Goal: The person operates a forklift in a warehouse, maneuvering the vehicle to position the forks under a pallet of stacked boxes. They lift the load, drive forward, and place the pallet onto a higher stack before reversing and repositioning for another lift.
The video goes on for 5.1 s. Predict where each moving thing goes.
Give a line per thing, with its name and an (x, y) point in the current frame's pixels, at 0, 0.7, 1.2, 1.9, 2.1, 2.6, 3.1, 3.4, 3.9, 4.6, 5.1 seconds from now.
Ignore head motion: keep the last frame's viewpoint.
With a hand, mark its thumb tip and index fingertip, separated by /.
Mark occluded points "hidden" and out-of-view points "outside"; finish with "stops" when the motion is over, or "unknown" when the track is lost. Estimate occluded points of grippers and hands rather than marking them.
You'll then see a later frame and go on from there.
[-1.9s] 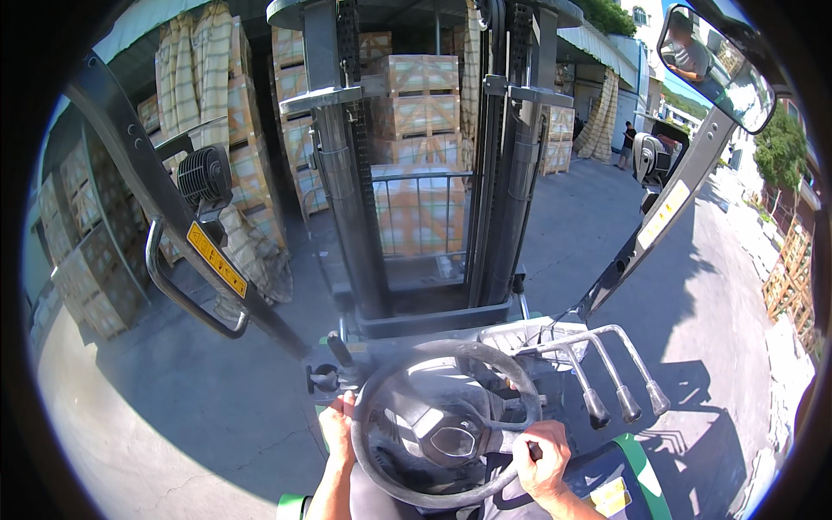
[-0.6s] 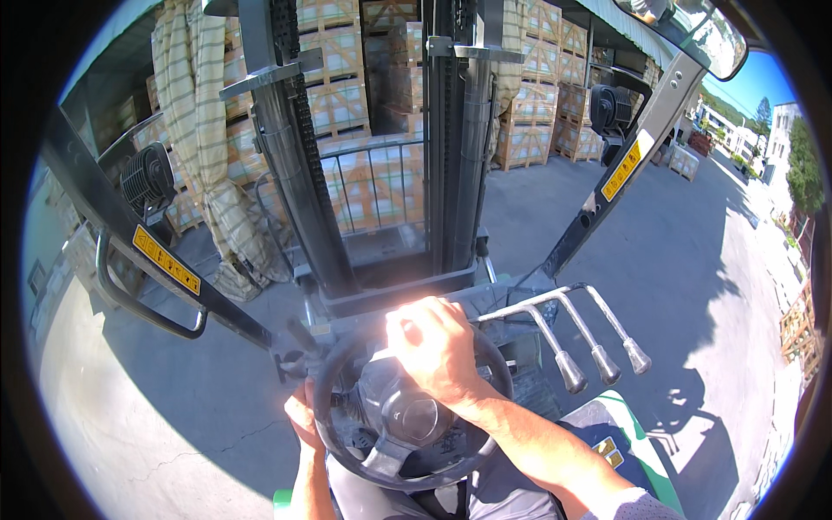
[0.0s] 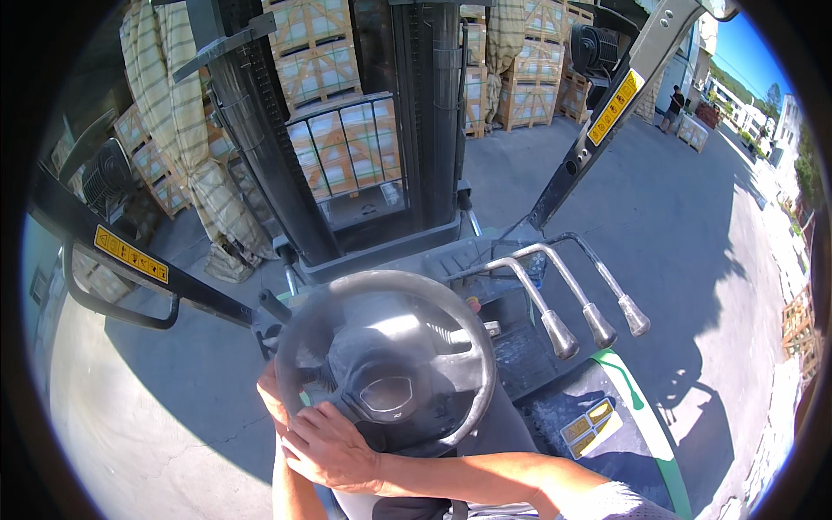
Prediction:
black steering wheel with knob: (386, 370) (398, 366) (398, 366) (404, 355) (407, 354) (406, 360) (398, 357) stops
short hydraulic lever with black grip: (559, 333) (559, 333) (574, 292) (568, 322) stops
left hand: (287, 363)/(291, 370) (293, 360)/(302, 359) (294, 356)/(304, 365) (298, 344)/(310, 364) (300, 345)/(310, 362) (296, 347)/(305, 361) (297, 343)/(306, 355) (298, 343)/(304, 355) (296, 348)/(299, 351) (293, 345)/(300, 355) (290, 337)/(300, 349)
right hand: (291, 450)/(289, 437) (510, 416)/(521, 398) (567, 273)/(566, 264) (501, 397)/(510, 373) (466, 409)/(471, 403) (286, 393)/(288, 387) (291, 320)/(295, 319) (287, 322)/(293, 321) (275, 380)/(281, 379) (449, 311)/(455, 307) (315, 289)/(319, 287)

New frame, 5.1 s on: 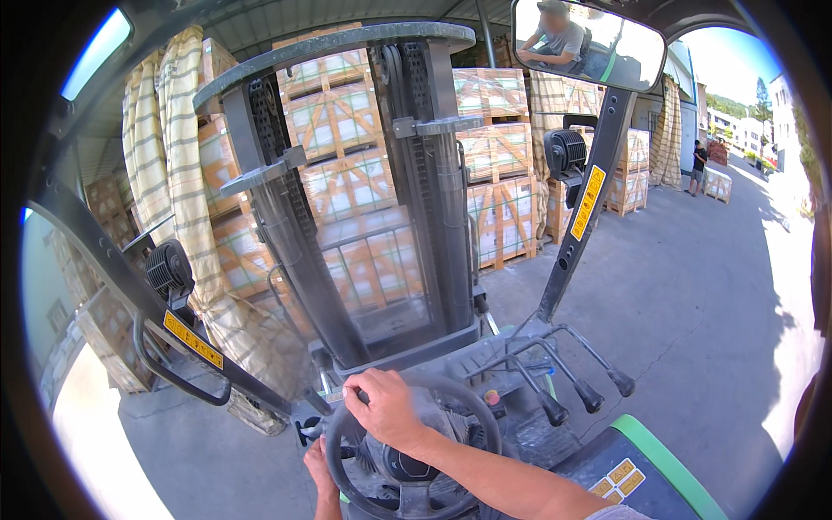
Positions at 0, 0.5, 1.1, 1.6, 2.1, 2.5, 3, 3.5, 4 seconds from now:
black steering wheel with knob: (413, 450) (414, 450) (414, 450) (416, 448) (428, 444) (452, 427) (448, 431) (437, 437) (441, 431)
left hand: (322, 436)/(330, 448) (324, 435)/(333, 449) (322, 437)/(330, 448) (326, 435)/(335, 446) (337, 452)/(347, 461) (350, 444)/(360, 455) (350, 455)/(362, 463) (344, 457)/(358, 465) (354, 452)/(366, 462)
right hand: (348, 390)/(351, 389) (356, 387)/(360, 385) (347, 390)/(350, 387) (349, 388)/(353, 384) (361, 388)/(363, 385) (462, 359)/(463, 358) (446, 509)/(447, 504) (390, 515)/(390, 513) outside/(400, 511)

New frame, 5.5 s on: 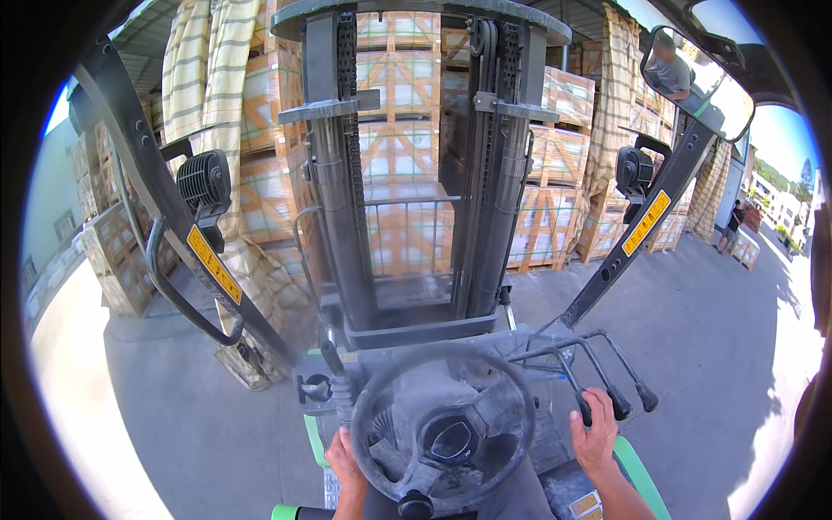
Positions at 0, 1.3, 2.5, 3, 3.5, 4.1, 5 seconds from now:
medium hydraulic lever with black grip: (619, 403) (619, 403) (633, 379) (619, 406) (614, 420) (620, 396) (622, 396)
left hand: (341, 427)/(352, 439) (342, 406)/(347, 421) (362, 396)/(369, 407) (348, 412)/(357, 426) (337, 410)/(347, 424) stops
right hand: (577, 414)/(588, 395) (590, 389)/(589, 381) (633, 364)/(630, 364) (622, 405)/(621, 399) (612, 417)/(615, 408) (619, 394)/(624, 385) (648, 382)/(650, 374)

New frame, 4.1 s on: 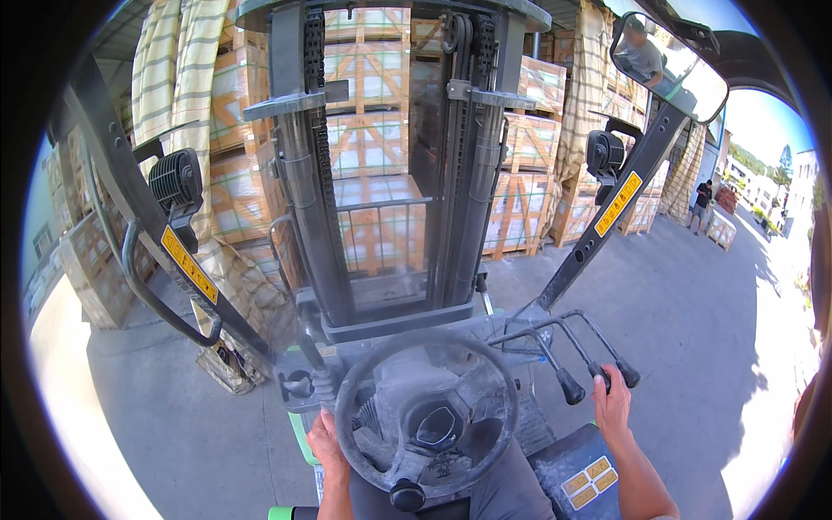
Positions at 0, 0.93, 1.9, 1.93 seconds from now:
long hydraulic lever with black grip: (627, 373) (627, 367) (622, 411) (623, 411)
right hand: (600, 376)/(604, 367) (628, 363)/(629, 356) (623, 407)/(625, 398) (624, 406)/(626, 397)

